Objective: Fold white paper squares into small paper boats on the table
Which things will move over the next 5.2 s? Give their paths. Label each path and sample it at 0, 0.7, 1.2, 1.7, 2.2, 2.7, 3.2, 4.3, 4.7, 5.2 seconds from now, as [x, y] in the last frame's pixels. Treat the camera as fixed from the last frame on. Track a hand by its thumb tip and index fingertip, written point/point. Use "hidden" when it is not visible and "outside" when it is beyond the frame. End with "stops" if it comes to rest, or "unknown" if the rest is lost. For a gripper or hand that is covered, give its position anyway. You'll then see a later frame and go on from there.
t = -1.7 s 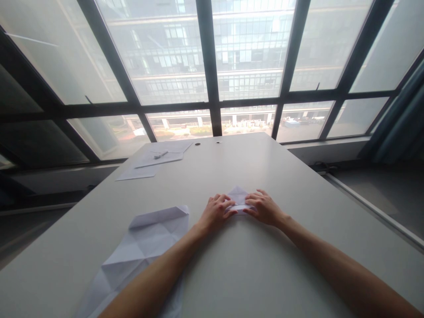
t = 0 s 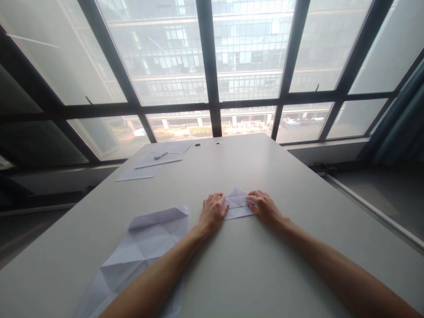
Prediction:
left hand: [227, 205]/[228, 198] [227, 206]/[229, 194] [227, 203]/[228, 194] [225, 198]/[227, 198] [222, 206]/[228, 204] [227, 201]/[229, 195] [226, 200]/[229, 195] [235, 213]/[242, 206] [234, 212]/[239, 208] [231, 207]/[237, 206]
right hand: [249, 203]/[245, 202] [250, 202]/[245, 195] [253, 198]/[250, 187] [253, 195]/[252, 197] [254, 202]/[249, 202] [252, 196]/[249, 191] [252, 196]/[247, 195] [247, 206]/[241, 207] [247, 206]/[242, 199] [247, 206]/[250, 196]

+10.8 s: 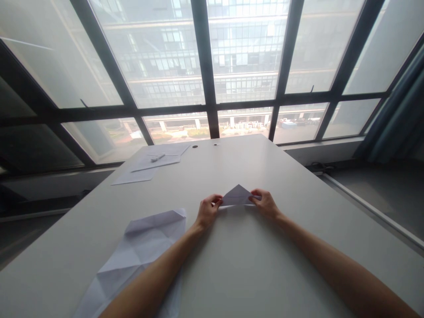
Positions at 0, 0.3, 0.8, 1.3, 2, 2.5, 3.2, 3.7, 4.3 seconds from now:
small folded white paper: [237, 196] [237, 197] [236, 195] [235, 196] [236, 194] [234, 194] [236, 191] [233, 188] [234, 188]
right hand: [249, 197]/[248, 197] [249, 197]/[248, 197] [254, 192]/[250, 193] [256, 198]/[253, 194] [254, 202]/[255, 198] [251, 202]/[252, 204] [257, 189]/[258, 186] [255, 191]/[253, 189] [257, 187]/[255, 186]

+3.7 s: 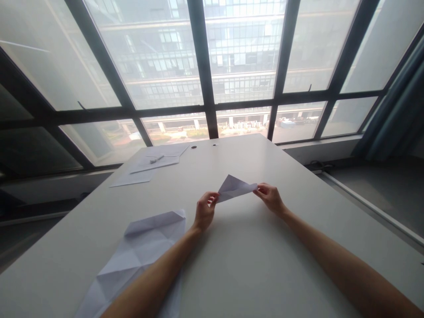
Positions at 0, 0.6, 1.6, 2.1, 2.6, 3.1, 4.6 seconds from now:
small folded white paper: [233, 187] [233, 188] [235, 194] [238, 200] [240, 201] [241, 203] [238, 211]
left hand: [218, 197]/[219, 196] [219, 197]/[220, 198] [220, 199]/[223, 200] [224, 207]/[230, 207] [227, 213]/[240, 206] [227, 213]/[239, 208] [236, 228]/[243, 209]
right hand: [254, 190]/[252, 189] [256, 186]/[254, 185] [256, 192]/[253, 193] [258, 196]/[255, 194] [256, 194]/[250, 188] [256, 196]/[251, 192] [241, 209]/[242, 193]

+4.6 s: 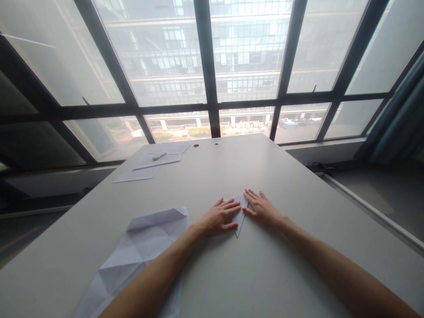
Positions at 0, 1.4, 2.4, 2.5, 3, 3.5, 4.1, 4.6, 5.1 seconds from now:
small folded white paper: [240, 210] [239, 213] [239, 212] [238, 212] [238, 212] [238, 212] [237, 207] [233, 204] [235, 201]

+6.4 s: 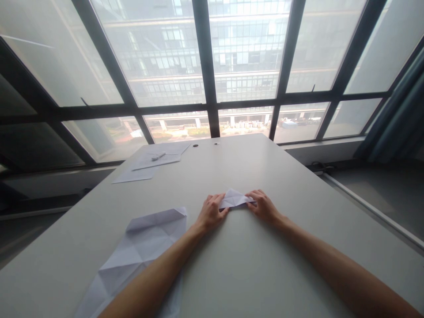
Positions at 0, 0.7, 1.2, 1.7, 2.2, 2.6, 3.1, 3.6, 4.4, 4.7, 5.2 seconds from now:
small folded white paper: [234, 199] [234, 199] [237, 201] [238, 200] [237, 206] [235, 206] [238, 209] stops
left hand: [227, 208]/[228, 195] [228, 209]/[228, 195] [227, 206]/[229, 196] [226, 202]/[233, 195] [227, 201]/[231, 196] [228, 203]/[229, 203] [235, 216]/[241, 216] [235, 211]/[238, 206] [235, 213]/[239, 210] [234, 212]/[239, 206] [234, 212]/[239, 206]
right hand: [248, 203]/[244, 198] [249, 202]/[245, 199] [247, 202]/[245, 188] [248, 198]/[249, 184] [248, 197]/[244, 197] [243, 218]/[239, 212] [243, 211]/[239, 208] [242, 210]/[238, 208] [241, 215]/[235, 204] [242, 215]/[235, 205] [242, 215]/[235, 201]

